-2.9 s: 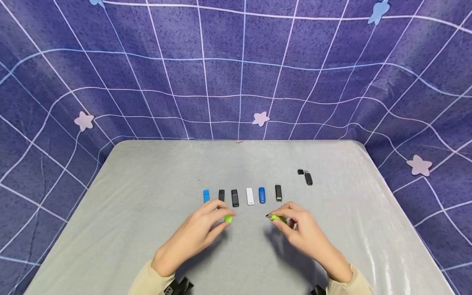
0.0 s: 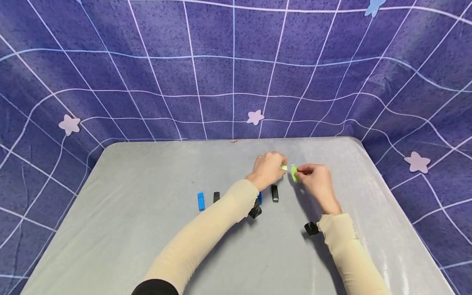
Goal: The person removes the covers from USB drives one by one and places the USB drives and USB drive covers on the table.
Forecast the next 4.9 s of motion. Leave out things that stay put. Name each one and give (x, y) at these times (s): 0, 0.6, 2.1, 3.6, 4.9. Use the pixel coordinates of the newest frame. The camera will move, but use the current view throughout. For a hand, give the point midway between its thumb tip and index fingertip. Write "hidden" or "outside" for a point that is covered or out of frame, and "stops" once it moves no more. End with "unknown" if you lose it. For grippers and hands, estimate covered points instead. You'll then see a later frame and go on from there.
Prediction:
black USB drive: (275, 195) (275, 195) (275, 195) (275, 195) (260, 220)
black USB cap: (274, 188) (274, 188) (274, 188) hidden (250, 219)
left hand: (280, 169) (280, 171) (268, 177) (208, 225) (228, 223)
right hand: (292, 172) (289, 176) (286, 185) (264, 194) (251, 222)

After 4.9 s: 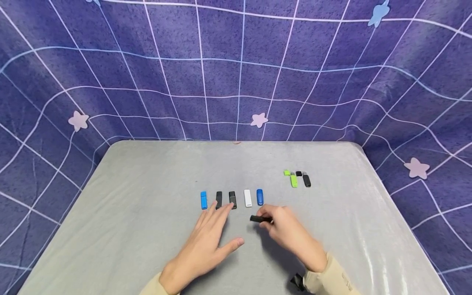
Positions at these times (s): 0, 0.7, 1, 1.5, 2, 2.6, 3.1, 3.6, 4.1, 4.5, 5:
black USB drive: (263, 220) (247, 236) (247, 233) (243, 234) (244, 238) (246, 241) (247, 239) (288, 203) (284, 199) (288, 191) (287, 179)
black USB cap: (253, 218) (236, 237) (238, 234) (237, 235) hidden hidden hidden (207, 220) (225, 211) (238, 198) (257, 178)
left hand: (233, 221) (242, 231) (239, 236) (238, 239) (237, 247) (240, 248) (236, 243) (206, 223) (225, 212) (237, 198) (254, 178)
right hand: (255, 221) (238, 237) (238, 235) (237, 236) (241, 243) (245, 246) (239, 243) (279, 202) (276, 199) (281, 192) (283, 179)

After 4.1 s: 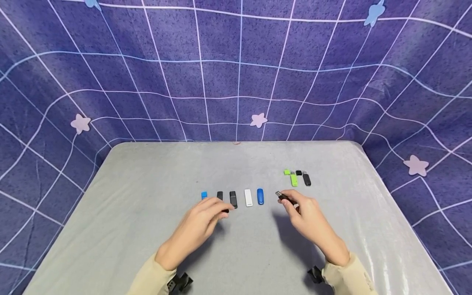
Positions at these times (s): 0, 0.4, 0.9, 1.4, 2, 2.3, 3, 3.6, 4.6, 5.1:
black USB drive: (284, 197) (288, 190) (287, 179) (288, 172) (287, 168) (284, 172) (283, 177) stops
black USB cap: (226, 211) (238, 197) (257, 177) (268, 166) (269, 162) (270, 166) (274, 170) stops
left hand: (226, 211) (237, 197) (254, 177) (265, 168) (265, 164) (265, 167) (270, 171) (270, 172) (270, 174) (263, 173)
right hand: (276, 198) (280, 191) (282, 178) (284, 169) (283, 166) (281, 169) (280, 174) stops

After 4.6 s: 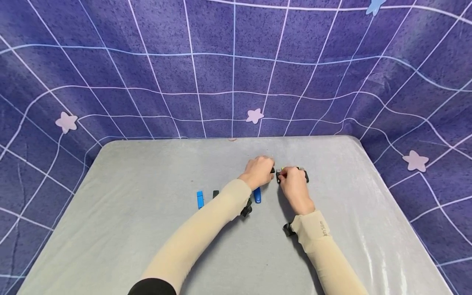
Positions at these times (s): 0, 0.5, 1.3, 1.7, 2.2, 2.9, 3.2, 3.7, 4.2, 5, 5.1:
dark blue USB drive: (257, 197) (257, 197) (257, 197) (257, 197) (257, 197) (257, 196) (256, 196) (269, 200) (264, 217) (251, 243) (250, 245)
dark blue USB cap: (257, 189) (257, 189) (257, 189) (257, 189) (257, 189) (260, 193) (261, 195) (263, 198) (256, 216) (245, 243) (244, 245)
left hand: (267, 172) (259, 172) (230, 212) (218, 227) (202, 236) (199, 235) (203, 238) (214, 234) (236, 229) (240, 253) (240, 254)
right hand: (275, 175) (276, 175) (278, 207) (266, 210) (247, 207) (249, 196) (252, 197) (262, 203) (256, 217) (241, 243) (242, 249)

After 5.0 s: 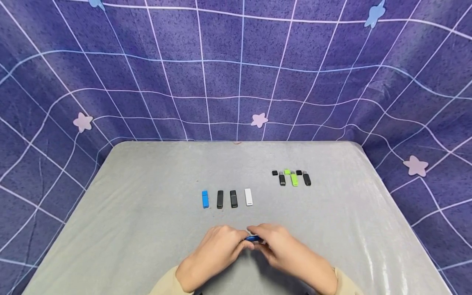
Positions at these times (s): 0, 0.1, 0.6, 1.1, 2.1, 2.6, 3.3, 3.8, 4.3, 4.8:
dark blue USB drive: (254, 238) (253, 241) (253, 244) (251, 247) (272, 226) (273, 217) (269, 191) (272, 174) (270, 165) (271, 168)
dark blue USB cap: (249, 238) (248, 240) (246, 244) (236, 241) (217, 235) (220, 218) (231, 187) (243, 167) (249, 156) (258, 163)
left hand: (243, 248) (244, 249) (241, 253) (243, 255) (218, 235) (220, 218) (229, 187) (240, 168) (246, 157) (254, 165)
right hand: (245, 238) (245, 244) (246, 250) (245, 254) (260, 229) (265, 219) (265, 192) (268, 173) (266, 162) (268, 165)

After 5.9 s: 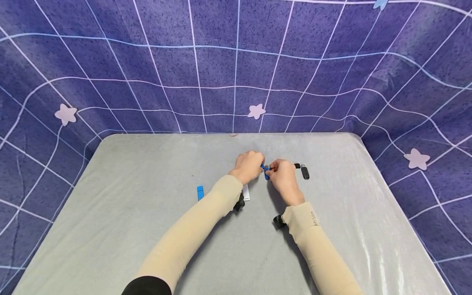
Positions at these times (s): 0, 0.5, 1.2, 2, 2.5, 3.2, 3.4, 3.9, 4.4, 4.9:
left hand: (257, 167) (257, 168) (255, 166) (235, 198) (220, 224) (208, 245) (205, 245) (204, 244) (205, 239) (207, 236)
right hand: (263, 170) (262, 172) (265, 171) (256, 196) (250, 215) (237, 202) (234, 198) (232, 195) (235, 196) (240, 194)

